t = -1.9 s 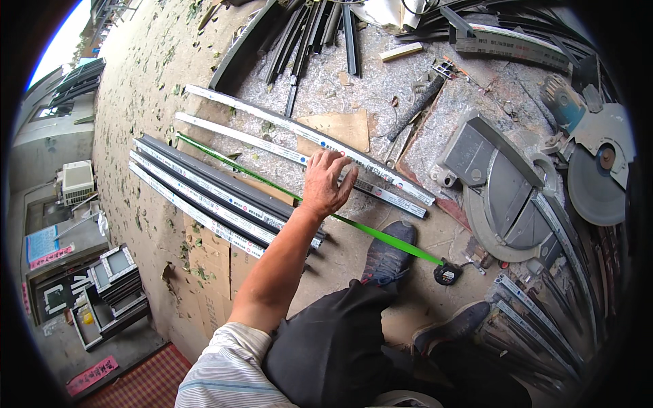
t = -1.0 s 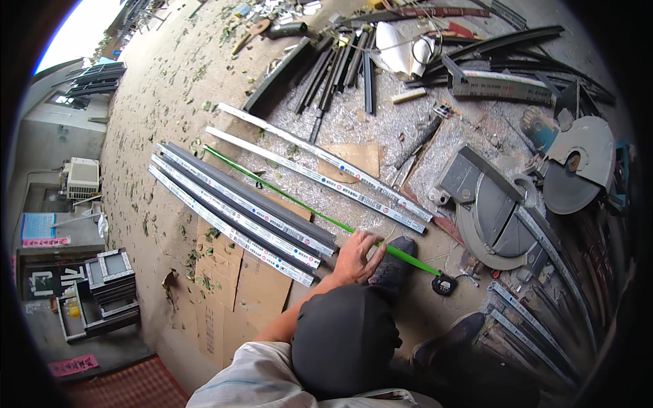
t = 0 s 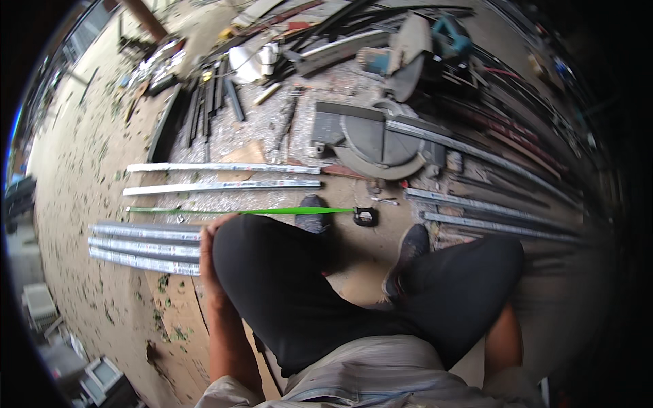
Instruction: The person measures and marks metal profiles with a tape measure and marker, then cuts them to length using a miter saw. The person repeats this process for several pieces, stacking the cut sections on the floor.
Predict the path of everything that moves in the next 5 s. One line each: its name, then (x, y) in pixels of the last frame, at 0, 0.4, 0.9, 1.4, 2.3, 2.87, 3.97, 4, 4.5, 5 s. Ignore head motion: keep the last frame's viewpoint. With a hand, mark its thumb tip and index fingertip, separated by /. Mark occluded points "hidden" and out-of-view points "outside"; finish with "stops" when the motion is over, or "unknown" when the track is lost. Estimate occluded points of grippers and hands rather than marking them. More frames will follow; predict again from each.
long metal profile with white label film: (495, 158) (495, 158) (495, 158) (495, 158) (486, 173) (481, 168) (428, 193) (428, 194) (388, 163) (377, 164)
left hand: (200, 229)/(233, 214) (264, 221)/(258, 223) (328, 225)/(313, 215) (329, 209)/(317, 203) (322, 156)/(305, 167) (316, 157)/(309, 172) (302, 170)/(303, 185) (302, 171)/(303, 185) (309, 171)/(309, 186) (301, 183)/(301, 195)
right hand: (464, 249)/(455, 250) (451, 275)/(444, 267) (445, 260)/(440, 253) (449, 185)/(444, 187) (470, 155)/(467, 162) (471, 153)/(470, 157) (483, 181)/(481, 187) (484, 181)/(482, 187) (434, 155)/(429, 168) (461, 163)/(457, 175)

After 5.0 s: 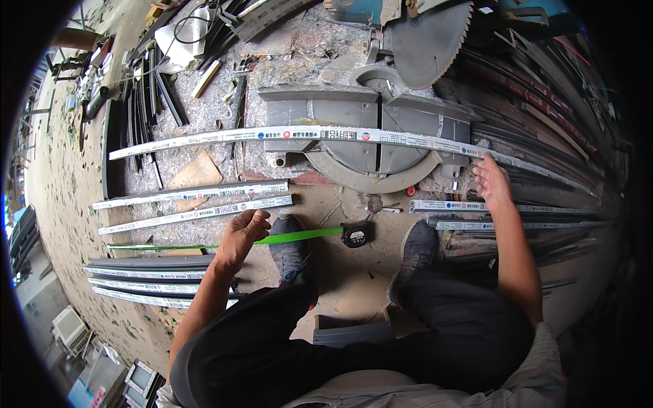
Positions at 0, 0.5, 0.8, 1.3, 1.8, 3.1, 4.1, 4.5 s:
long metal profile with white label film: (372, 135) (373, 133) (366, 132) (306, 112) stops
left hand: (262, 212)/(270, 218) (261, 219)/(268, 225) (264, 222)/(270, 229) (260, 227)/(268, 238) (255, 230)/(265, 241) (279, 250)/(268, 252) (216, 207)/(225, 215) (215, 206)/(220, 209)
right hand: (486, 151)/(478, 164) (492, 143)/(486, 159) (489, 141)/(486, 158) (396, 220)/(403, 223) (362, 256)/(354, 227) (367, 250)/(373, 241) (354, 241)/(354, 222) (347, 243)/(347, 220)

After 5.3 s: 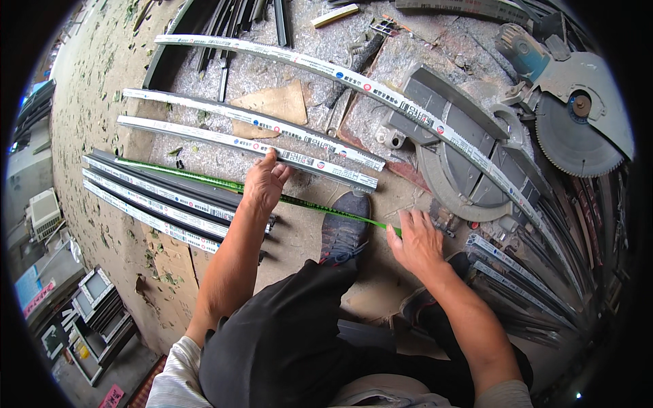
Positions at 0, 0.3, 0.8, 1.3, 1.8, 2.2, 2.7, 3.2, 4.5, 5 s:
short dark metal profile with white label film: (243, 144) (244, 146) (239, 144) (234, 142) (231, 143) (209, 147) (168, 154) (109, 135) (152, 148) (173, 137)
short dark metal profile with white label film: (243, 150) (244, 153) (235, 151) (230, 148) (230, 137) (201, 141) (148, 158) (66, 166) (124, 188) (154, 164)
left hand: (270, 149)/(274, 151) (263, 152)/(269, 151) (262, 152)/(268, 153) (258, 148)/(267, 153) (253, 147)/(264, 144) (232, 141)/(248, 135) (203, 120)/(223, 120) (194, 51)/(220, 58) (238, 44)/(235, 80) (239, 54)/(234, 86)
right hand: (390, 231)/(402, 214) (371, 196)/(383, 178) (370, 185)/(371, 185) (373, 180)/(373, 183) (375, 178)/(375, 182) (366, 172)/(372, 179) (384, 178)/(400, 176) (575, 301)/(535, 261) (581, 324)/(527, 298) (559, 302)/(502, 283)

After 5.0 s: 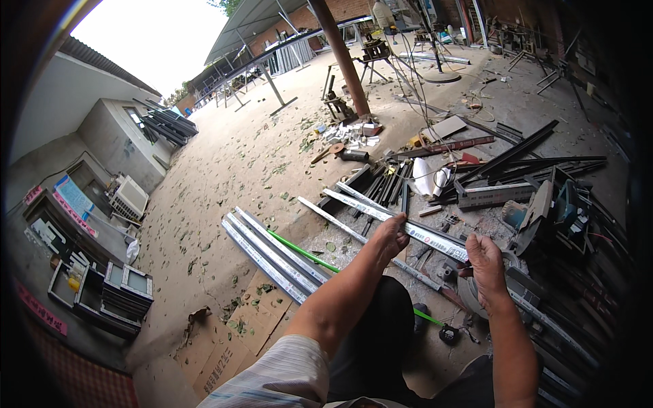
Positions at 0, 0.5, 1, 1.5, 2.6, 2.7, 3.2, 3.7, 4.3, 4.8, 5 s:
short dark metal profile with white label film: (392, 219) (389, 223) (392, 228) (394, 231) (379, 220) (377, 221) (360, 249) (365, 256) (364, 259) (358, 262) (353, 257)
short dark metal profile with white label film: (400, 216) (397, 220) (405, 223) (409, 223) (397, 222) (398, 225) (396, 232) (394, 236) (389, 244) stops
left hand: (403, 212)/(399, 221) (396, 214)/(394, 224) (393, 217)/(387, 225) (391, 218)/(385, 226) (383, 209)/(386, 220) (379, 211)/(382, 219) (368, 243)/(370, 252) (379, 255)/(381, 263) (379, 264)/(380, 266) (368, 259)/(373, 268) (364, 256)/(369, 264)
right hand: (471, 234)/(465, 249) (467, 236)/(459, 250) (470, 233)/(460, 247) (469, 235)/(463, 252) (466, 249)/(466, 253) (461, 256)/(464, 253) (462, 279)/(465, 267) (455, 278)/(460, 277) (453, 295)/(455, 281) (442, 297)/(449, 287) (451, 292)/(452, 286)

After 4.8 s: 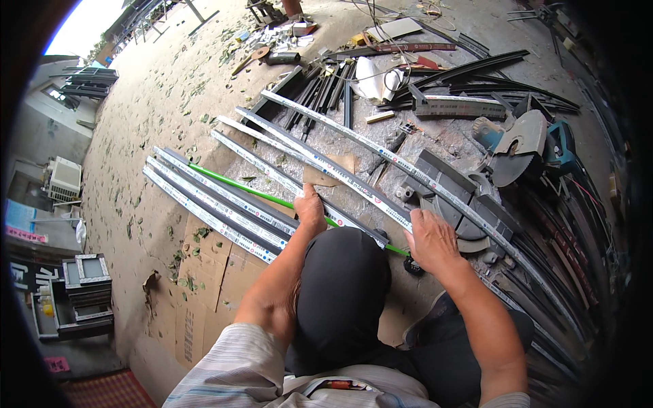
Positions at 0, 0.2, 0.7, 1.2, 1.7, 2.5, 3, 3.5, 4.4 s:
short dark metal profile with white label film: (296, 188) (287, 183) (248, 171) (250, 193) (295, 187) (368, 204) (377, 199) (413, 192) (413, 192)
short dark metal profile with white label film: (326, 166) (328, 164) (333, 172) (351, 174) (433, 130) (453, 146) (428, 150) (400, 124) (337, 22)
left hand: (308, 182)/(316, 191) (302, 179)/(309, 187) (265, 177)/(268, 185) (269, 226)/(268, 234) (288, 247)/(276, 252) (307, 273)/(301, 269) (319, 258)/(310, 260) (357, 127)/(364, 143) outside
right hand: (408, 232)/(416, 220) (419, 227)/(419, 219) (417, 241)/(425, 235) (417, 250)/(433, 248) (453, 255)/(463, 262) (443, 270)/(449, 279) (427, 271)/(436, 281) (421, 272)/(434, 276) (431, 269)/(446, 259)

